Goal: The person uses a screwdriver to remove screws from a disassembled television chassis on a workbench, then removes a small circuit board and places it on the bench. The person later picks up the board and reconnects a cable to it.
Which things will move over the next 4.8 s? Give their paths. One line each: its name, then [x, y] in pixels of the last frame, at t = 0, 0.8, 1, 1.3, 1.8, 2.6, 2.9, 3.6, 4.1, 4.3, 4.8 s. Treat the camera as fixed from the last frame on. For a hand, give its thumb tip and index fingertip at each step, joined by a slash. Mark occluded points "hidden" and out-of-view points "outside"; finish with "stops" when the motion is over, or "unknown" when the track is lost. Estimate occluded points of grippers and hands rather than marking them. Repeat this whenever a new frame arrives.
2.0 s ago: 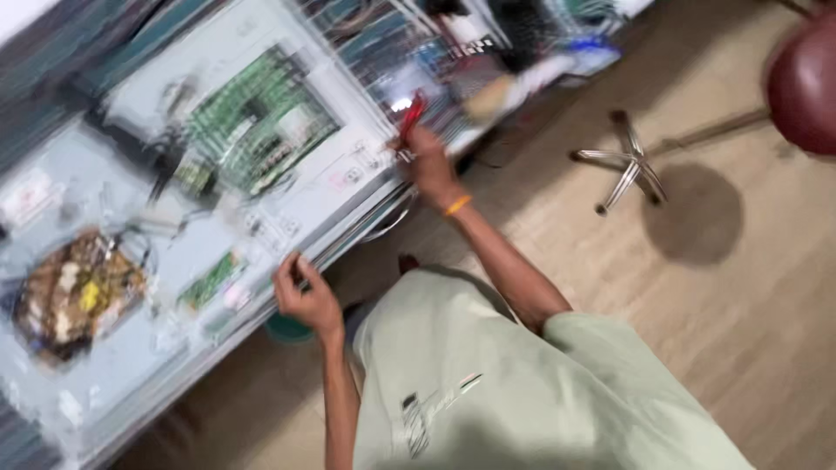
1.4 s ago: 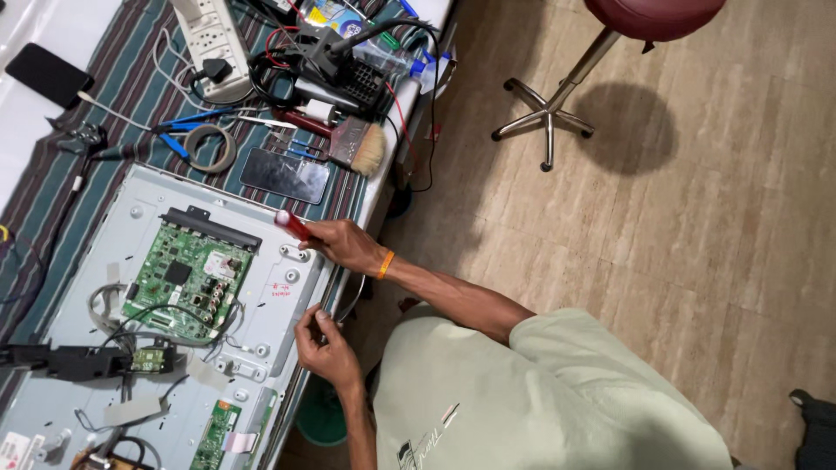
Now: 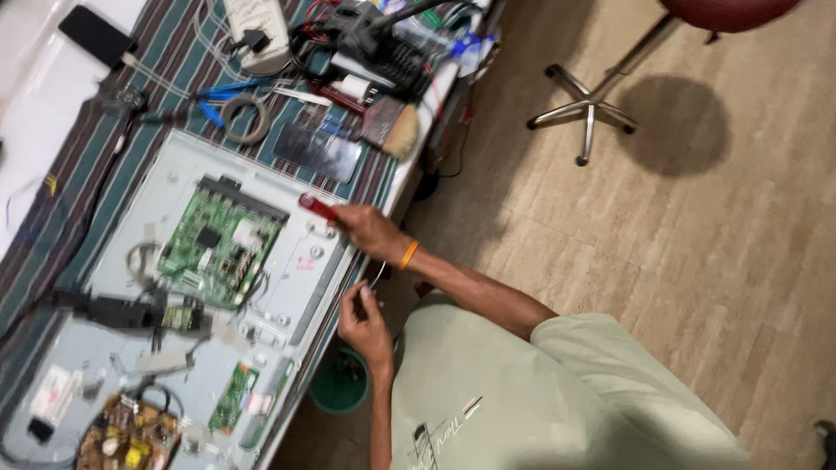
red-handled screwdriver: [327, 213] [372, 192] [372, 217] [379, 136] [377, 112] [349, 211] [327, 311] [285, 311] [337, 325] [360, 330] [391, 341]
left hand: [365, 289]/[364, 283] [367, 300]/[366, 295] [365, 303]/[363, 299] [382, 296]/[379, 293] [373, 296]/[370, 295] [359, 301]/[362, 292] [342, 318]/[352, 306] [289, 391]/[287, 382] [315, 389]/[318, 378] [326, 380]/[330, 369] [331, 374]/[339, 368]
right hand: [338, 222]/[336, 215] [363, 220]/[356, 212] [386, 238]/[380, 237] [388, 156]/[387, 142] [387, 138]/[386, 124] [378, 232]/[384, 230] [343, 314]/[344, 307] [286, 333]/[285, 333] [323, 353]/[321, 346] [339, 357]/[338, 349] [354, 366]/[347, 364]

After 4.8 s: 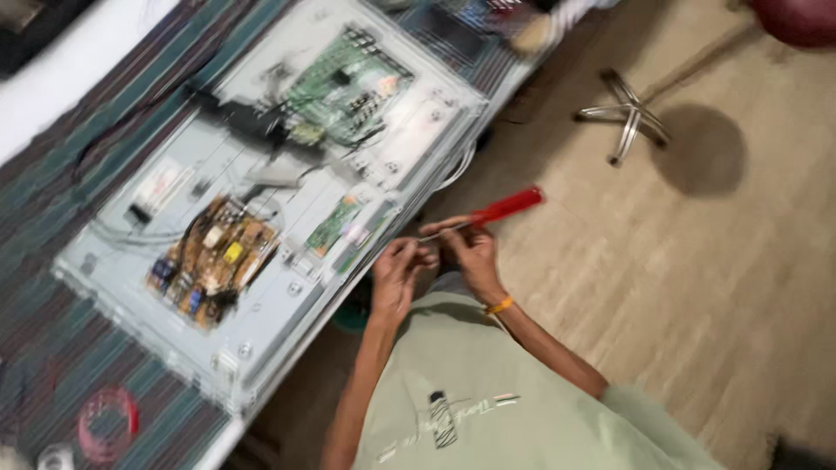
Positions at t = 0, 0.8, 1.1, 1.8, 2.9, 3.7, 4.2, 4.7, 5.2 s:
red-handled screwdriver: [486, 214] [592, 206] [561, 201] [484, 188] [475, 205] [492, 210] [486, 209] [478, 214] [479, 215]
left hand: [409, 246]/[415, 245] [443, 198]/[446, 205] [203, 98]/[247, 87] [380, 214]/[388, 226] [396, 227]/[403, 220] [412, 218]/[419, 225] [405, 222]/[411, 233] [399, 221]/[409, 232] [404, 222]/[417, 224]
right hand: [445, 231]/[437, 229] [549, 201]/[542, 198] [794, 197]/[813, 181] [451, 220]/[441, 216] [441, 218]/[433, 212] [454, 216]/[446, 211] [450, 218]/[441, 216] [440, 222]/[433, 220] [444, 221]/[435, 219]

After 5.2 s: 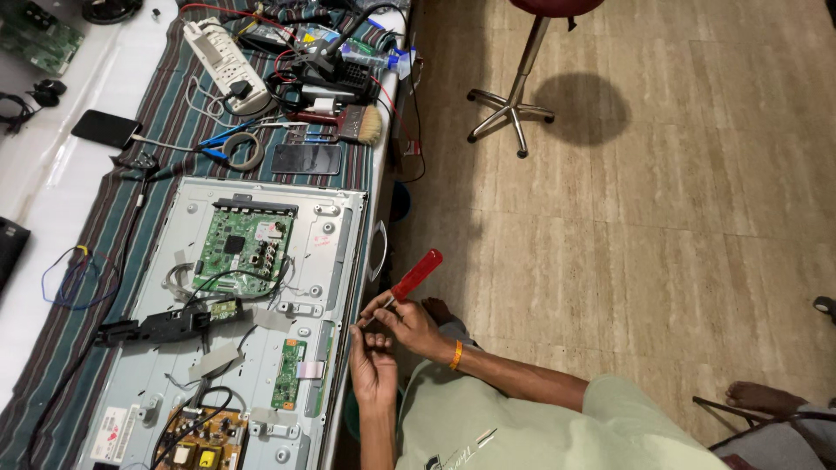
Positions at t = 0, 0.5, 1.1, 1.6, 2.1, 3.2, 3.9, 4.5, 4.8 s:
red-handled screwdriver: [404, 286] [418, 273] [397, 275] [394, 272] [338, 282] [298, 326] [298, 345] [310, 320] [293, 320]
left hand: [351, 327]/[363, 321] [350, 332]/[373, 311] [355, 336]/[362, 327] [334, 349]/[291, 358] [375, 360]/[359, 351] [378, 359]/[363, 354] [374, 361]/[358, 358] [372, 361]/[354, 357] [353, 356]/[332, 351]
right hand: [377, 310]/[370, 311] [387, 298]/[384, 300] [371, 304]/[369, 303] [368, 300]/[367, 300] [321, 317]/[320, 319] [303, 353]/[299, 346] [305, 359]/[286, 360] [314, 342]/[310, 342] [296, 347]/[291, 343]

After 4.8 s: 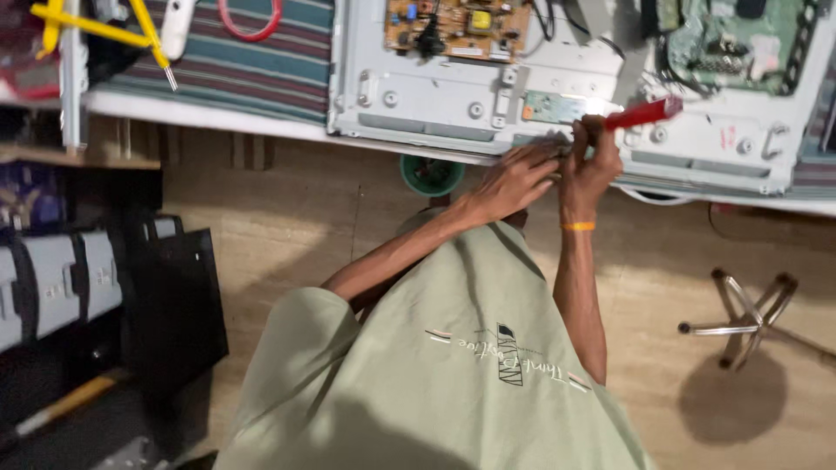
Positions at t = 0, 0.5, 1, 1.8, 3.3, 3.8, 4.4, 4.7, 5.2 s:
red-handled screwdriver: [620, 120] [381, 109] [278, 68] hidden hidden hidden [271, 67] stops
left hand: [550, 184]/[560, 161] [424, 122]/[432, 125] [254, 96]/[247, 91] [537, 221]/[538, 213] [485, 192]/[492, 184] [486, 222]/[495, 214] [474, 231]/[484, 221] [470, 232]/[478, 222] [480, 232]/[489, 222]
right hand: [581, 123]/[589, 118] [442, 178]/[439, 152] [453, 218]/[456, 204] [590, 335]/[608, 332] [445, 246]/[455, 248] [459, 280]/[455, 279] [443, 252]/[442, 273] [441, 260]/[437, 281] [470, 258]/[455, 263]

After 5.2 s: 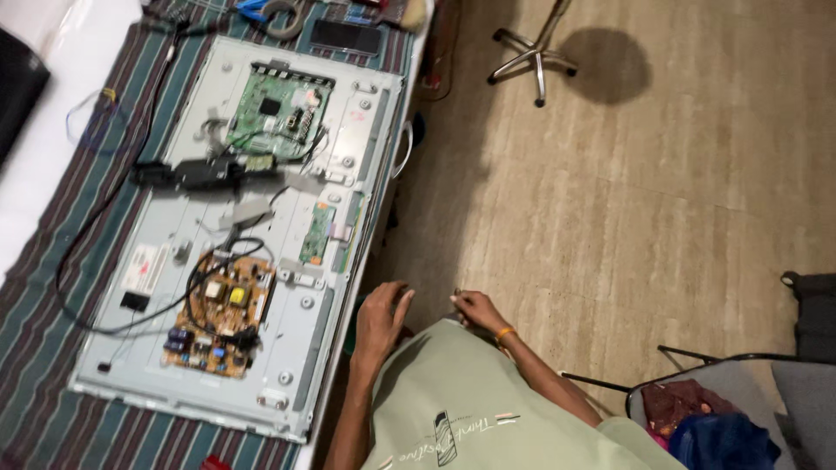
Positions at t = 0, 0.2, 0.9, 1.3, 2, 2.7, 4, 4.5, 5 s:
left hand: [409, 293]/[402, 284] [403, 286]/[393, 282] [411, 252]/[379, 221] [387, 292]/[378, 283] [333, 250]/[319, 237] [336, 225]/[327, 220] [324, 226]/[323, 223] stops
right hand: [444, 295]/[450, 308] [423, 291]/[427, 295] [456, 228]/[474, 195] [454, 323]/[451, 312] [340, 238]/[338, 227] [341, 235]/[340, 222] [337, 238]/[331, 227] stops

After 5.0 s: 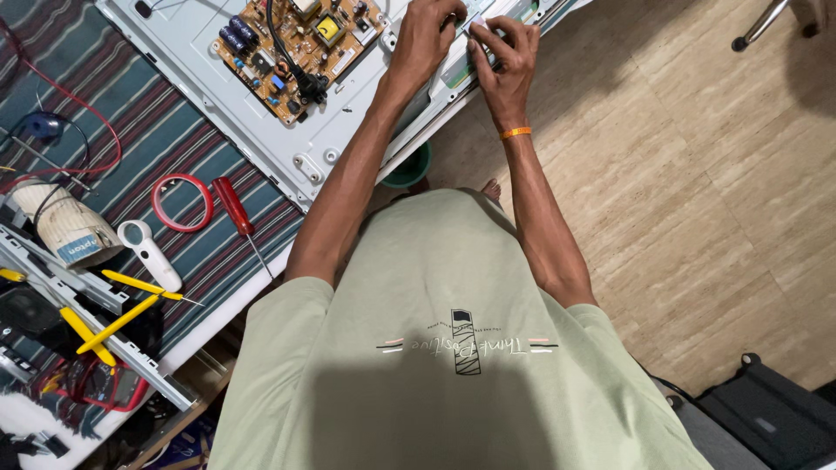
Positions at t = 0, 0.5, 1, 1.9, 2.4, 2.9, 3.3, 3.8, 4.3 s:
right hand: [467, 37]/[470, 19] [468, 37]/[471, 23] [477, 23]/[486, 15] [479, 18]/[488, 19] [504, 89]/[500, 85] [439, 146]/[435, 143] [428, 150]/[423, 145] [430, 165]/[427, 160] [468, 151]/[466, 143]

